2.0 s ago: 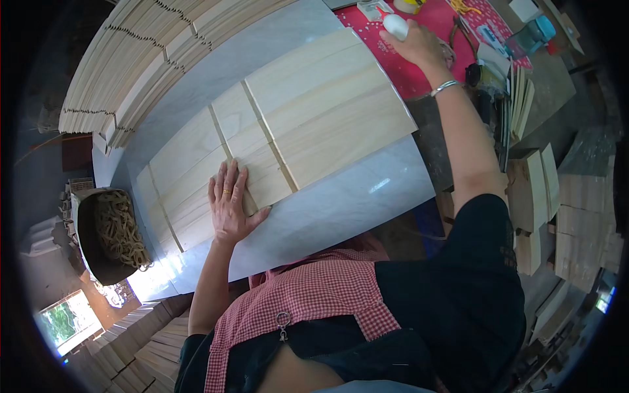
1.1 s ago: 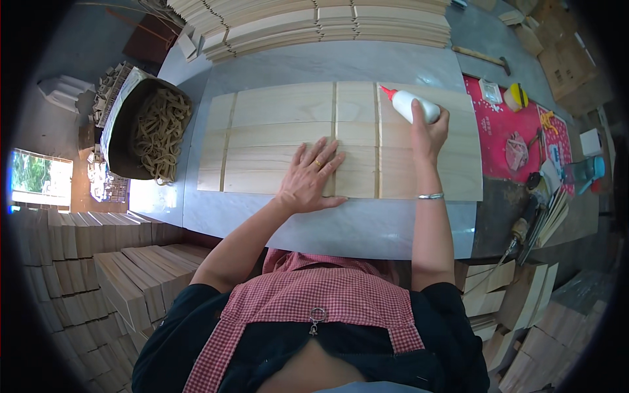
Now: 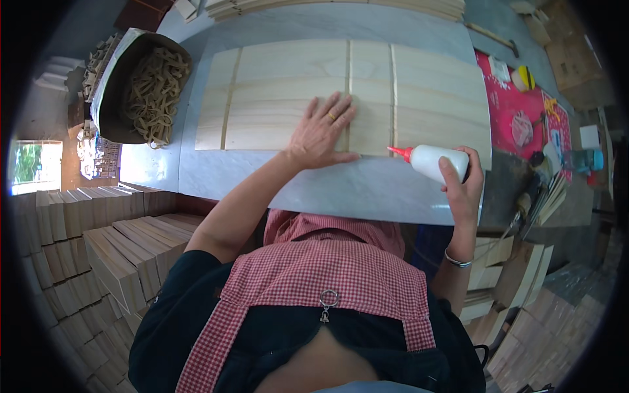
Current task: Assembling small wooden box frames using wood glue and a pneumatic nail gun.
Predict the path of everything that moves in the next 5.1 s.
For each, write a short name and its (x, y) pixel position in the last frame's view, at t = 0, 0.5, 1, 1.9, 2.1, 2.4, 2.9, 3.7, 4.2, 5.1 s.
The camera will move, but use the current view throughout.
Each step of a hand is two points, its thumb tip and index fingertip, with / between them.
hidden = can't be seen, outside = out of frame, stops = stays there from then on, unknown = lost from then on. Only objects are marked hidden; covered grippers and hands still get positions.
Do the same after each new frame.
white glue bottle with red nozzle: (435, 162) (382, 53) (379, 142) (278, 55) (263, 46) (256, 60) (239, 129) (426, 105) (430, 92) (435, 80)
left hand: (353, 152)/(352, 104) (312, 158)/(302, 104) (313, 151)/(301, 102) (231, 81)/(228, 65) (231, 81)/(231, 66) (230, 82)/(231, 67) (220, 108)/(217, 92) (293, 132)/(276, 86) unknown
right hand: (438, 163)/(451, 151) (384, 52)/(403, 52) (379, 145)/(404, 134) (288, 52)/(308, 48) (271, 44)/(292, 39) (263, 61)/(284, 52) (250, 127)/(264, 110) (443, 106)/(448, 108) (433, 85)/(447, 86) (440, 80)/(450, 83)

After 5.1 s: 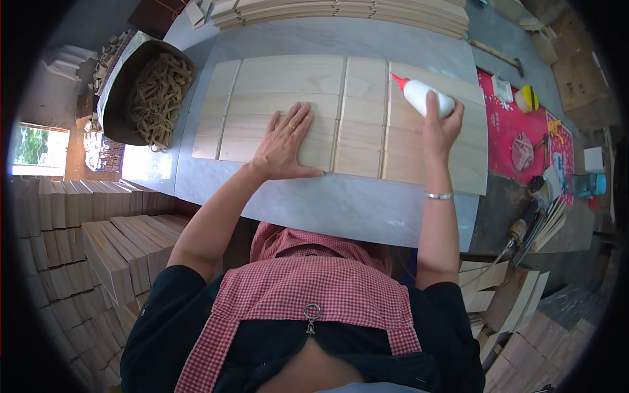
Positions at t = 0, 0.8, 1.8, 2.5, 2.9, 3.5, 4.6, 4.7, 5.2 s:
white glue bottle with red nozzle: (426, 98) (378, 74) (379, 191) (512, 113) stops
grooved wooden strip / box frame: (334, 160) (334, 160) (334, 160) (334, 160) (334, 160) (333, 159) (324, 149) (325, 150) (326, 154)
left hand: (317, 172)/(310, 113) (319, 174)/(310, 113) (319, 169)/(310, 110) (283, 170)/(276, 131) (288, 153)/(281, 119) (231, 167)/(224, 133) (258, 154)/(263, 139) (259, 155)/(264, 139) (270, 165)/(260, 140)
right hand: (432, 98)/(444, 101) (383, 71)/(398, 75) (387, 190)/(401, 181) (505, 114)/(515, 117) (424, 178)/(432, 149) (446, 178)/(446, 161) (324, 188)/(334, 181) stops

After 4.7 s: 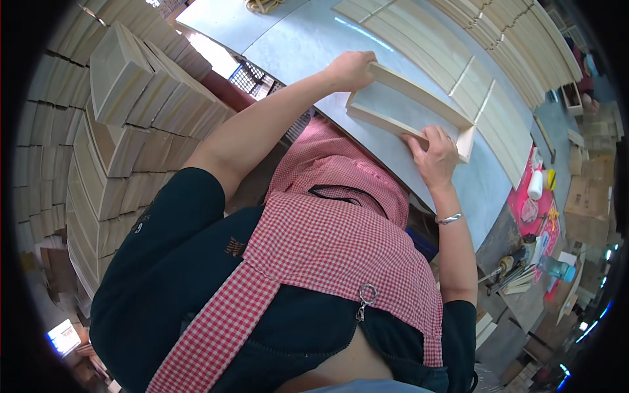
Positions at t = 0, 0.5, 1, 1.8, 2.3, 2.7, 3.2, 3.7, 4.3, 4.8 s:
grooved wooden strip / box frame: (410, 112) (410, 113) (409, 110) (405, 101) (379, 93) (382, 96) (409, 108) (411, 111) (408, 113) (406, 114)
tan rubber band: hidden hidden hidden hidden hidden outside (377, 69) (363, 80) (398, 124) (400, 132)
left hand: (364, 75)/(371, 67) (369, 90)/(369, 66) (353, 117)/(366, 67) (364, 118)/(372, 71) (367, 122)/(377, 77) (365, 123)/(374, 74) (356, 121)/(367, 67) (356, 118)/(370, 69) (349, 116)/(362, 67) (343, 113)/(361, 66)
right hand: (406, 137)/(423, 137) (407, 135)/(425, 137) (369, 121)/(393, 119) (360, 118)/(355, 100) outside outside (382, 71)/(383, 71) (369, 89)/(371, 89) (455, 179)/(456, 167) (466, 154)/(470, 142)

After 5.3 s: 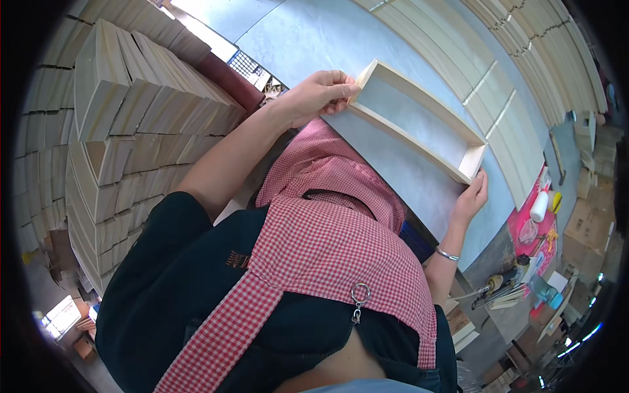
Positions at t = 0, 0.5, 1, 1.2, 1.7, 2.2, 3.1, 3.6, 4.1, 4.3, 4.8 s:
white glue bottle with red nozzle: (540, 204) (540, 204) (540, 204) (540, 204) (540, 204) (540, 204) (540, 204) (540, 204) (539, 203) (549, 214) (493, 163)
grooved wooden strip / box frame: (417, 121) (416, 122) (419, 123) (419, 125) (427, 127) (417, 132) (423, 128) (396, 152) (402, 157) (417, 152) (424, 156)
tan rubber band: (352, 98) (403, 141) (409, 141) (412, 141) (421, 141) hidden hidden hidden hidden hidden hidden
left hand: (355, 89)/(356, 90) (345, 92)/(349, 87) (346, 101)/(350, 85) (346, 102)/(350, 85) (353, 64)/(342, 83) (349, 88)/(348, 90) (348, 97)/(359, 83) (352, 100)/(357, 76) (371, 175)/(391, 159) (389, 174)/(408, 156) (504, 189)/(499, 168)
right hand: (480, 176)/(475, 164) (480, 175)/(476, 164) (470, 187)/(464, 177) (467, 186)/(462, 179) (495, 183)/(486, 182) (478, 180)/(463, 180) (465, 196)/(466, 182) (499, 193)/(511, 187) (534, 204)/(538, 214) (544, 213)/(544, 223) (527, 200)/(539, 199)

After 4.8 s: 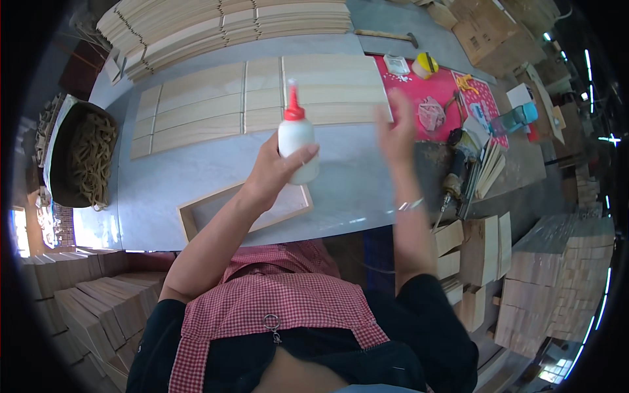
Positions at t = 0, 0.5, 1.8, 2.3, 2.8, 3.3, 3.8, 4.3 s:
white glue bottle with red nozzle: (297, 145) (329, 138) (280, 164) (236, 189) (229, 188) (220, 168) (234, 155) (290, 147)
grooved wooden strip / box frame: (246, 209) (246, 209) (249, 194) (245, 177) stops
crumpled pink rag: (430, 114) (379, 105) (421, 119) stops
left hand: (320, 152)/(311, 138) (338, 160)/(322, 137) (266, 224)/(261, 200) (270, 224)/(264, 203) stops
right hand: (381, 112)/(391, 96) (381, 103)/(388, 91) (292, 177)/(297, 136) (234, 202)/(233, 162) (226, 201)/(223, 164) (215, 179)/(215, 146) (228, 165)/(233, 133) (285, 154)/(297, 124)

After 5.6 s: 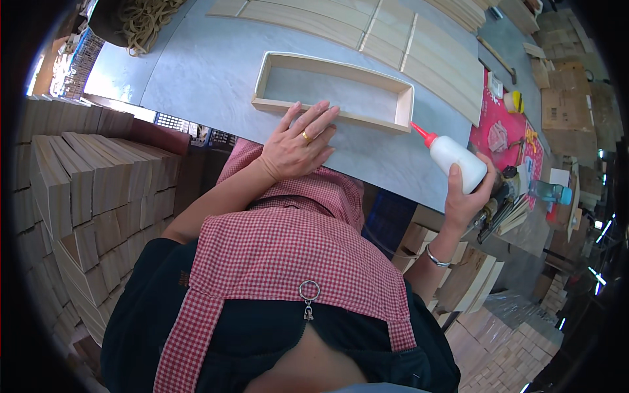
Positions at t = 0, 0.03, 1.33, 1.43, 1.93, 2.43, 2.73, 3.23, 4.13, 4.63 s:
white glue bottle with red nozzle: (455, 162) (455, 165) (357, 117) (370, 124) (421, 153) (449, 167) (460, 158) (500, 113) (494, 113) (494, 113)
thin flat wooden panel: hidden hidden hidden hidden hidden hidden hidden hidden (441, 252) (486, 256)
right hand: (454, 165)/(477, 154) (454, 168)/(477, 156) (356, 125)/(382, 96) (368, 131)/(395, 103) (422, 158)/(449, 140) (452, 171)/(472, 159) (459, 165)/(476, 165) (493, 112)/(504, 122) (426, 239)/(426, 261) (452, 253)/(470, 257)

